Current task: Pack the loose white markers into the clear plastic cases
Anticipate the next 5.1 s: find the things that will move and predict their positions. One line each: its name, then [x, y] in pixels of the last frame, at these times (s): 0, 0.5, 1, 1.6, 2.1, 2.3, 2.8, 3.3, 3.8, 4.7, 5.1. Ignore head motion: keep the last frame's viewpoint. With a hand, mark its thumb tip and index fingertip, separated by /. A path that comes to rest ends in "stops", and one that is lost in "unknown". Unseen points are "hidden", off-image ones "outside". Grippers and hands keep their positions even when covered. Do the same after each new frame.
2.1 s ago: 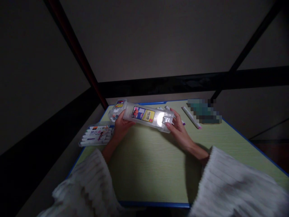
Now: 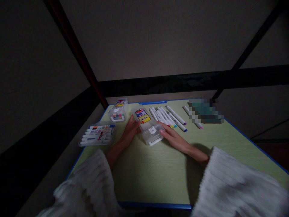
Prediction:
left hand: [142, 121]/[138, 113] [142, 121]/[140, 115] [143, 121]/[143, 117] [142, 122]/[140, 116] [149, 128]/[149, 125] [150, 128]/[150, 126] [150, 130]/[152, 128] [151, 131]/[150, 132] [147, 133]/[151, 133] [147, 123]/[148, 124] [141, 124]/[142, 125]
right hand: [159, 131]/[152, 122] [159, 132]/[152, 123] [158, 133]/[152, 124] [158, 132]/[152, 124] [158, 133]/[152, 123] [158, 133]/[152, 123] [156, 133]/[152, 123] [157, 133]/[152, 124] [156, 134]/[151, 124] [156, 135]/[151, 125] [157, 134]/[157, 130]

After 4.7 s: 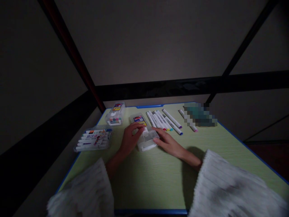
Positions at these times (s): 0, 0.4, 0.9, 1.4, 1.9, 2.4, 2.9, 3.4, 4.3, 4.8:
clear plastic marker case with hinged lid: [143, 131] [144, 130] [147, 122] stops
left hand: [144, 127]/[146, 128] [138, 128]/[139, 130] [146, 135]/[144, 126] [145, 132]/[142, 124] [144, 132]/[142, 124] [144, 133]/[142, 125] [146, 134]/[142, 125] [145, 132]/[139, 122] [145, 138]/[142, 132] [146, 144]/[143, 139]
right hand: [153, 139]/[149, 129] [154, 138]/[154, 133] [157, 131]/[156, 123] [157, 131]/[154, 122] [155, 132]/[154, 123] [156, 133]/[155, 127] [155, 133]/[156, 129] [155, 133]/[154, 128] [159, 130]/[158, 130] [157, 136]/[157, 140]

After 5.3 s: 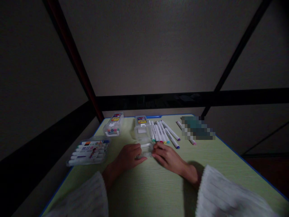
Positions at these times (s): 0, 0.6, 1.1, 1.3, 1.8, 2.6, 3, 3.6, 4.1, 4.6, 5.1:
white marker with green ends: [151, 131] [151, 131] [151, 131] [151, 131] [151, 131] [151, 133] [153, 135] [152, 133] [155, 134] [153, 138] [149, 141]
left hand: [146, 157]/[138, 158] [145, 154]/[139, 156] [144, 153]/[139, 156] [145, 153]/[139, 156] [144, 152]/[138, 155] [141, 150]/[137, 153] [142, 150]/[138, 152] [141, 150]/[138, 153] [141, 150]/[139, 151] [149, 156]/[153, 148] [153, 159]/[156, 149]
right hand: [153, 155]/[152, 159] [154, 151]/[151, 147] [158, 148]/[154, 137] [157, 148]/[152, 137] [156, 148]/[151, 139] [157, 147]/[153, 146] [156, 146]/[158, 144] [157, 143]/[158, 143] [159, 140]/[159, 139] [158, 142]/[157, 140] [154, 147]/[153, 145]

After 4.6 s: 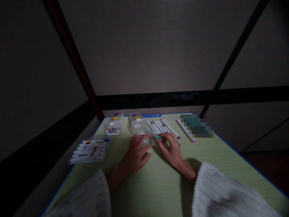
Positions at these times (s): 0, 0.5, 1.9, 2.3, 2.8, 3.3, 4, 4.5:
white marker with green ends: [153, 133] [149, 135] [150, 136] [149, 133] [148, 131] [147, 131] [146, 129] [145, 128]
left hand: [149, 153]/[153, 146] [153, 156]/[156, 147] [150, 151]/[154, 149] [148, 151]/[153, 145] [146, 151]/[153, 141] [145, 150]/[150, 138] [144, 150]/[148, 134] [144, 148]/[147, 137]
right hand: [158, 140]/[157, 138] [154, 145]/[153, 143] [156, 148]/[154, 145] [154, 145]/[154, 144] [155, 143]/[153, 139] [155, 143]/[153, 140] [156, 145]/[150, 140] [157, 147]/[148, 138]

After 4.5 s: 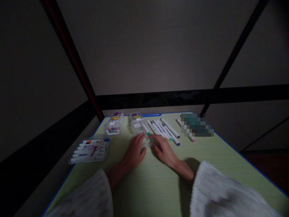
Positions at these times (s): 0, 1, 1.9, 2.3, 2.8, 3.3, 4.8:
white marker with pink ends: [186, 130] [186, 130] [186, 130] [186, 130] [186, 130] [183, 128] [160, 130]
left hand: [144, 148]/[147, 136] [147, 149]/[148, 152] [149, 151]/[149, 156] [149, 152]/[149, 156] [149, 152]/[149, 155] [149, 152]/[149, 155] [145, 146]/[148, 147]
right hand: [157, 146]/[148, 137] [159, 147]/[148, 137] [159, 148]/[147, 138] [161, 144]/[154, 139] [184, 130]/[182, 127] [188, 133]/[187, 130] [164, 137]/[162, 132]

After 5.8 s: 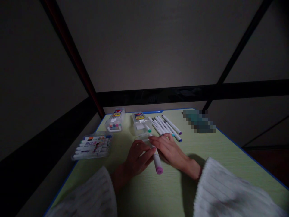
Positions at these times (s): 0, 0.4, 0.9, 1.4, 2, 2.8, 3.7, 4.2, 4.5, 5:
white marker with pink ends: [156, 158] [153, 149] [150, 142] [149, 138] [149, 135] [146, 131] [145, 130] [145, 129] stops
left hand: [154, 155]/[157, 150] [151, 150]/[156, 147] [147, 144]/[151, 141] [146, 141]/[150, 137] [146, 141]/[149, 136] [144, 141]/[148, 134] [144, 142]/[149, 132] [143, 142]/[149, 131] [143, 142]/[148, 131] [145, 143]/[147, 130]
right hand: [155, 148]/[148, 144] [157, 145]/[155, 147] [155, 148]/[154, 150] [153, 150]/[154, 151] [154, 143]/[154, 147] [152, 144]/[150, 144] [153, 145]/[147, 142] stops

